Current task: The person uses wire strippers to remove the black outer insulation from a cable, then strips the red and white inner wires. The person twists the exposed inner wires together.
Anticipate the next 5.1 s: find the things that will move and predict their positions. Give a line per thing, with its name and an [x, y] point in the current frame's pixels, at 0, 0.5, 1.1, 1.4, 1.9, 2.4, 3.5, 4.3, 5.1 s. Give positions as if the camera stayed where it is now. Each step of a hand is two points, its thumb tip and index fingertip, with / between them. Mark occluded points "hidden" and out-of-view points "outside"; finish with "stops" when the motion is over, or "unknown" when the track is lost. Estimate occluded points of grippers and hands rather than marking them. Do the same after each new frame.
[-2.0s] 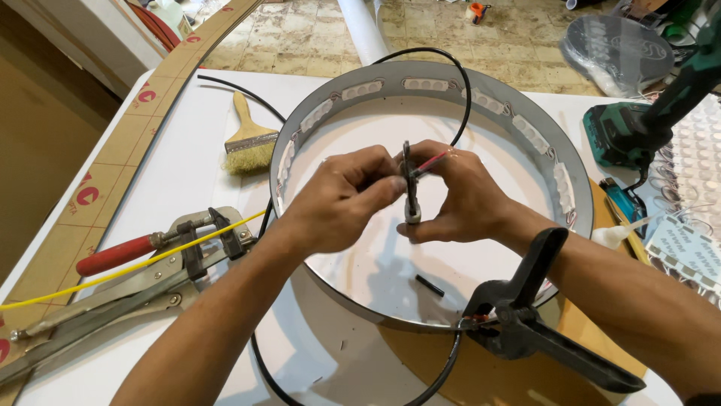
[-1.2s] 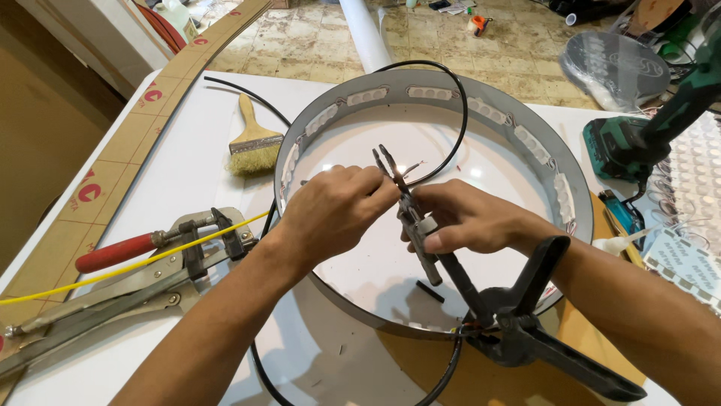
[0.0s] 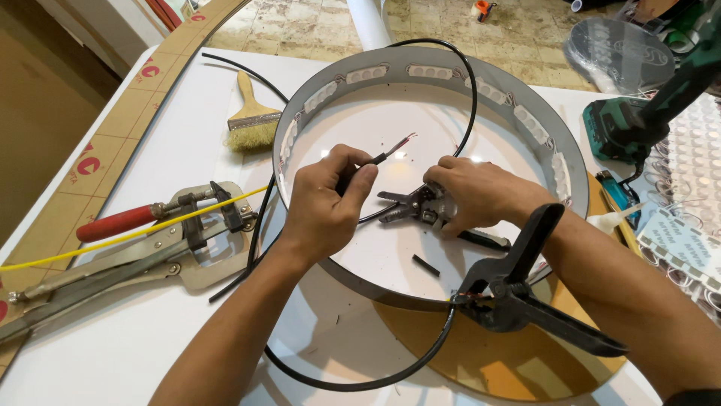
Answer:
wire strippers with black and grey handles: [435, 211] [434, 219] [434, 219] [434, 219] [434, 219] [434, 219] [436, 213] [440, 169] [447, 206]
black two-core cable: [379, 159] [395, 174] [401, 179] [403, 168] [404, 182] [416, 167] [379, 131] [381, 133] [380, 170]
left hand: [369, 164]/[373, 170] [397, 174]/[393, 176] [397, 178]/[404, 183] [397, 166]/[396, 173] [399, 175]/[398, 188] [408, 158]/[406, 165] [370, 137]/[378, 141] [367, 137]/[381, 142] [391, 189]/[394, 158]
right hand: [448, 235]/[430, 182] [406, 187]/[398, 173] [414, 168]/[414, 197] [423, 164]/[410, 189] [410, 182]/[406, 186] [431, 163]/[422, 184] [472, 236]/[439, 188] [442, 189]/[420, 156] [470, 236]/[440, 233]

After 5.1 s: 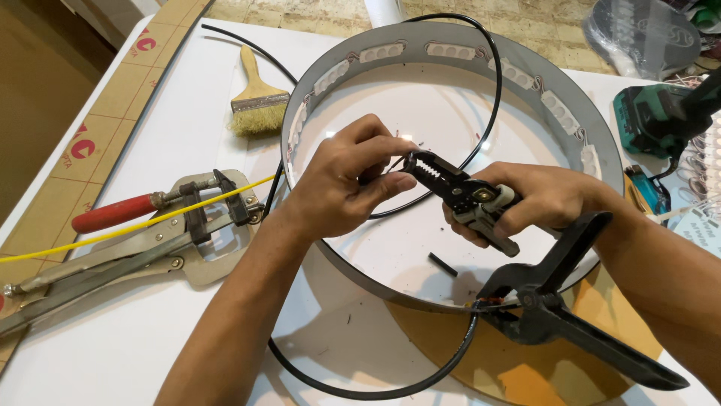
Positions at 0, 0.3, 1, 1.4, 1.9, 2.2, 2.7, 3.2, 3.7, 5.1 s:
wire strippers with black and grey handles: [471, 202] [479, 203] [484, 147] [512, 156] [479, 159] [469, 155] [468, 163] [470, 184] [475, 199] [469, 180]
black two-core cable: [400, 161] [408, 169] [421, 145] [430, 177] [399, 131] [404, 131] [406, 133] [413, 151] [409, 174] [362, 152]
left hand: [412, 183]/[417, 148] [421, 182]/[421, 156] [415, 157]/[420, 163] [424, 182]/[435, 180] [393, 147]/[388, 149] [391, 145]/[394, 153] [396, 145]/[400, 154] [416, 165]/[403, 98] [422, 191]/[431, 156] [337, 108]/[366, 172]
right hand: [498, 238]/[463, 231] [504, 238]/[476, 239] [487, 141]/[499, 121] [519, 115]/[554, 129] [486, 192]/[463, 145] [470, 178]/[457, 134] [464, 185]/[446, 146] [474, 211]/[452, 196] [502, 237]/[472, 232] [485, 214]/[460, 195]

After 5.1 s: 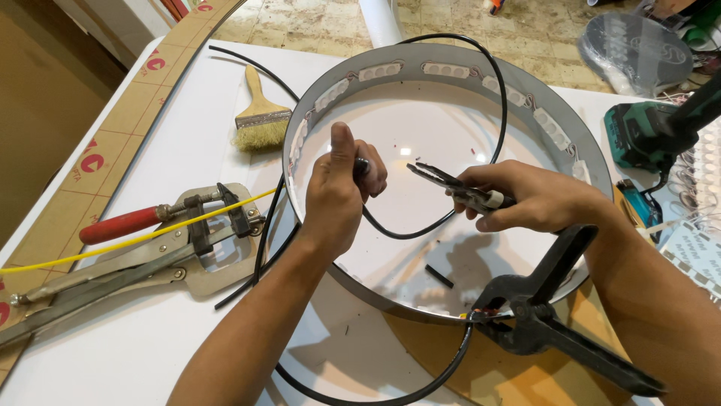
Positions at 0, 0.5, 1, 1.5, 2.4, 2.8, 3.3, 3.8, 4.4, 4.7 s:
wire strippers with black and grey handles: [464, 194] [451, 205] [451, 220] stops
black two-core cable: [360, 167] [364, 167] [393, 170] [398, 156] [416, 180] [403, 171] [407, 170] [405, 176] [410, 176] [410, 189]
left hand: [337, 126]/[364, 186] [346, 129]/[364, 181] [382, 137]/[401, 175] [405, 160]/[396, 151] [414, 184]/[424, 188] [402, 174]/[407, 187] [402, 171]/[403, 178] [402, 175]/[407, 176] [405, 176]/[413, 172] [409, 188]/[418, 188]
right hand: [480, 226]/[456, 208] [448, 234]/[448, 183] [437, 189]/[423, 154] [416, 154]/[409, 159] [420, 153]/[406, 155] [413, 170]/[408, 167] [414, 174]/[414, 177] [404, 194]/[402, 186] [418, 177]/[421, 204] [418, 181]/[433, 213]

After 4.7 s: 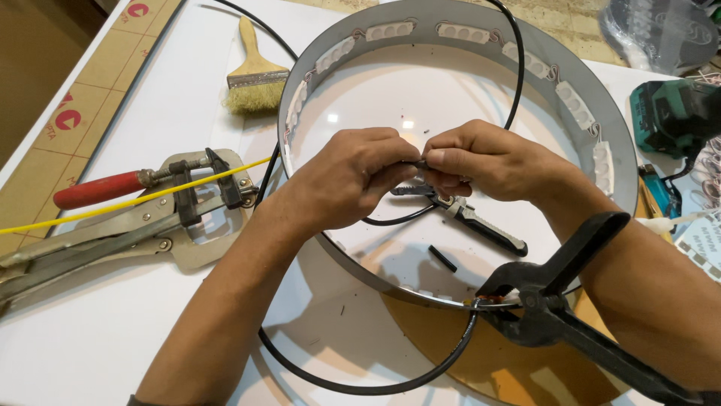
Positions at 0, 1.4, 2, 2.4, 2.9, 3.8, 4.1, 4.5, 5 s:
wire strippers with black and grey handles: [453, 206] [457, 216] [471, 223] stops
black two-core cable: [418, 164] [368, 98] [426, 141] [431, 156] [406, 140] [413, 142] [410, 141] [417, 137] [425, 133]
left hand: [417, 162]/[427, 162] [357, 104]/[365, 107] [423, 144]/[424, 154] [424, 158]/[429, 166] [400, 141]/[404, 157] [407, 142]/[408, 148] [407, 142]/[404, 154] [408, 136]/[413, 150] [418, 129]/[427, 156]
right hand: [427, 154]/[442, 191] [474, 243]/[443, 190] [445, 126]/[434, 136] [440, 130]/[439, 169] [412, 143]/[413, 141] [427, 130]/[431, 158] [427, 132]/[427, 161] [433, 124]/[426, 102] [435, 128]/[419, 121]

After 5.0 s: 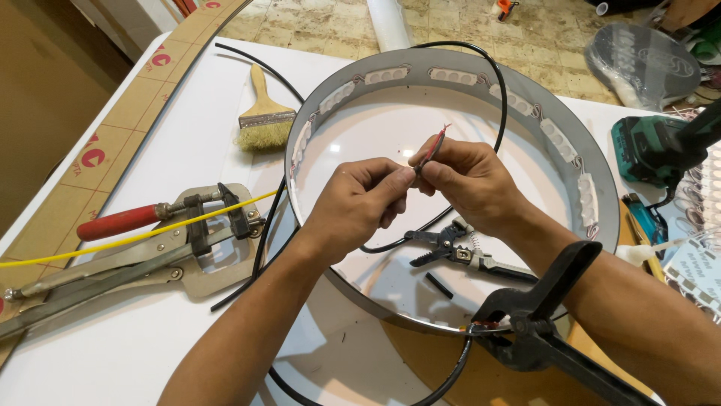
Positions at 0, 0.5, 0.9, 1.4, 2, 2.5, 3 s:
black two-core cable: [416, 170] [412, 178] [399, 158] [394, 160] [414, 182] [423, 181] [417, 177]
tiny piece of black insulation: hidden [420, 173] [413, 199] [404, 230] [394, 266] stops
left hand: [409, 169]/[418, 192] [413, 180]/[408, 194] [395, 161]/[399, 178] [389, 163]/[395, 176] [413, 188]/[410, 198] [421, 188]/[423, 193] [416, 180]/[415, 187]
right hand: [426, 166]/[411, 159] [423, 170]/[428, 188] [425, 175]/[426, 193] [413, 224]/[415, 232] [420, 166]/[414, 178] [439, 158]/[424, 177] [438, 164]/[424, 175]

